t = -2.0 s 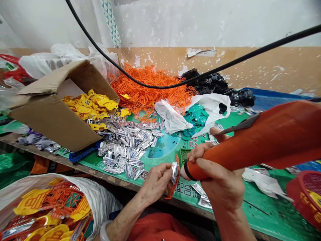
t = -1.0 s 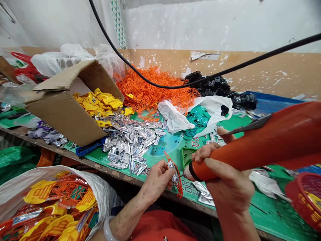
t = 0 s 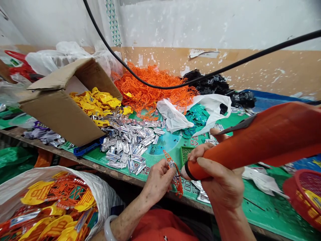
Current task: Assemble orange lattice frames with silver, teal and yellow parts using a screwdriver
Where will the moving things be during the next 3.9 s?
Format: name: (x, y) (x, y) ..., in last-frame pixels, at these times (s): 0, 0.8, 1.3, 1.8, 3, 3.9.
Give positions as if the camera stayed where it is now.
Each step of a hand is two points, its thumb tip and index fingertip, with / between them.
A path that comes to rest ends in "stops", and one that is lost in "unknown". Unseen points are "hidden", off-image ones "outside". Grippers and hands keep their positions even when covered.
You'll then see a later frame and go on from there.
orange electric screwdriver: (256, 143) (252, 143) (250, 146) (248, 149) hidden outside
orange lattice frame with silver and teal parts: (174, 173) (173, 173) (174, 176) (174, 176) (176, 180) (171, 221)
left hand: (175, 167)/(172, 173) (176, 167)/(173, 173) (175, 167)/(174, 171) (174, 166)/(173, 172) (173, 168)/(171, 168) (167, 200)/(170, 200)
right hand: (198, 155)/(211, 130) (195, 155)/(207, 133) (194, 159)/(208, 133) (187, 162)/(192, 157) unknown

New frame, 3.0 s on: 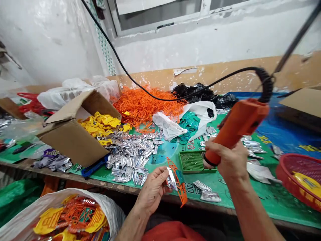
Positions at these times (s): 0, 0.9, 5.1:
orange lattice frame with silver and teal parts: (176, 181) (177, 219) (157, 169)
left hand: (171, 170)/(171, 171) (170, 201)/(173, 199) (152, 162)/(156, 161)

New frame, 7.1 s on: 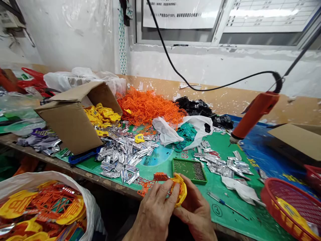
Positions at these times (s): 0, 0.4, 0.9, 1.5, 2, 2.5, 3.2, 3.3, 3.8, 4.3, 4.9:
orange electric screwdriver: (252, 117) (252, 117) (252, 117) (252, 117) (252, 117) (252, 117) (207, 128) (203, 131) (197, 136) stops
orange lattice frame with silver and teal parts: (158, 184) (158, 184) (164, 197) (159, 225) (155, 227) (162, 221) (160, 212) (160, 212) (162, 214) stops
yellow plastic hood piece: (179, 189) (179, 189) (170, 190) (163, 193) (160, 193) (166, 191) (163, 187) stops
left hand: (168, 202)/(179, 185) (168, 204)/(180, 186) (170, 203)/(182, 197) (159, 181)/(167, 191) (167, 195)/(168, 200) (169, 192)/(171, 199) (166, 187)/(168, 192) stops
right hand: (175, 211)/(182, 178) (174, 210)/(182, 178) (170, 198)/(171, 174) (164, 196)/(163, 181) (162, 198)/(159, 188) (258, 160)/(284, 149) (194, 138)/(197, 130) (190, 141)/(194, 137) (186, 144)/(188, 145) (184, 146)/(186, 147) (183, 146)/(186, 145)

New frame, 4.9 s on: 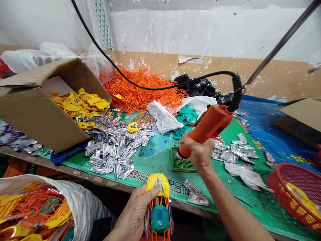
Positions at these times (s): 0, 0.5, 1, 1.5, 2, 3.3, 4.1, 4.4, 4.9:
orange electric screwdriver: (205, 131) (241, 141) (219, 153) (213, 155) (221, 168) (207, 127) (206, 129) (243, 140) (235, 162)
orange lattice frame with silver and teal parts: (160, 216) (162, 217) (162, 217) (162, 218) (160, 222) (163, 218) (165, 210) (164, 208) (164, 206)
yellow plastic hood piece: (158, 185) (160, 185) (160, 185) (160, 186) (161, 190) (164, 187) (162, 180) (160, 179) (159, 176)
left hand: (163, 186)/(165, 189) (167, 189)/(170, 191) (166, 190)/(169, 194) (168, 190)/(169, 194) (168, 195)/(169, 201) (169, 191)/(169, 200) (167, 184)/(170, 186) (165, 182)/(168, 183) (165, 181)/(167, 183)
right hand: (182, 137)/(186, 134) (206, 146)/(216, 124) (186, 159)/(200, 137) (180, 160)/(193, 135) (183, 168)/(197, 146) (187, 133)/(192, 132) (187, 132)/(193, 129) (208, 144)/(218, 129) (197, 165)/(212, 142)

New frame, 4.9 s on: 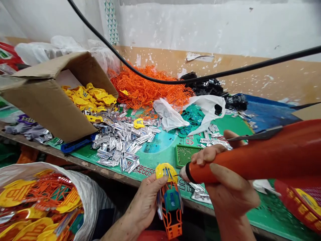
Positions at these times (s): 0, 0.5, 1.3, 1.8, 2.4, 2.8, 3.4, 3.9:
orange electric screwdriver: (258, 159) (257, 162) (274, 155) (231, 131) (226, 130) (224, 130) (234, 127) (246, 151)
orange lattice frame with silver and teal parts: (171, 201) (171, 202) (172, 206) (170, 209) (169, 203) (171, 201) (170, 198) (171, 201)
yellow plastic hood piece: (166, 172) (167, 173) (170, 176) (171, 179) (170, 175) (171, 173) stops
left hand: (172, 177)/(173, 179) (172, 176)/(173, 180) (175, 181)/(177, 186) (177, 183)/(178, 188) (175, 180)/(176, 183) (173, 177)/(177, 180) (171, 173)/(173, 174) (172, 175)/(175, 176)
right hand: (209, 162)/(227, 140) (203, 165)/(218, 144) (231, 154)/(243, 138) (204, 134)/(208, 135) (200, 132)/(205, 135) (199, 132)/(205, 133) (205, 130)/(213, 129) (207, 156)/(221, 140)

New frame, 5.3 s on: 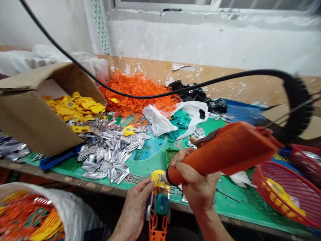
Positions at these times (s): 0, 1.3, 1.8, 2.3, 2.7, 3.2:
orange electric screwdriver: (221, 154) (253, 104) stops
orange lattice frame with silver and teal parts: (160, 206) hidden (156, 181) (158, 184) (155, 183) (156, 186)
yellow plastic hood piece: (160, 178) hidden (161, 165) (161, 162) (157, 161) (157, 163)
right hand: (177, 161)/(183, 158) (229, 191)/(229, 181) (225, 191)/(229, 184) unknown

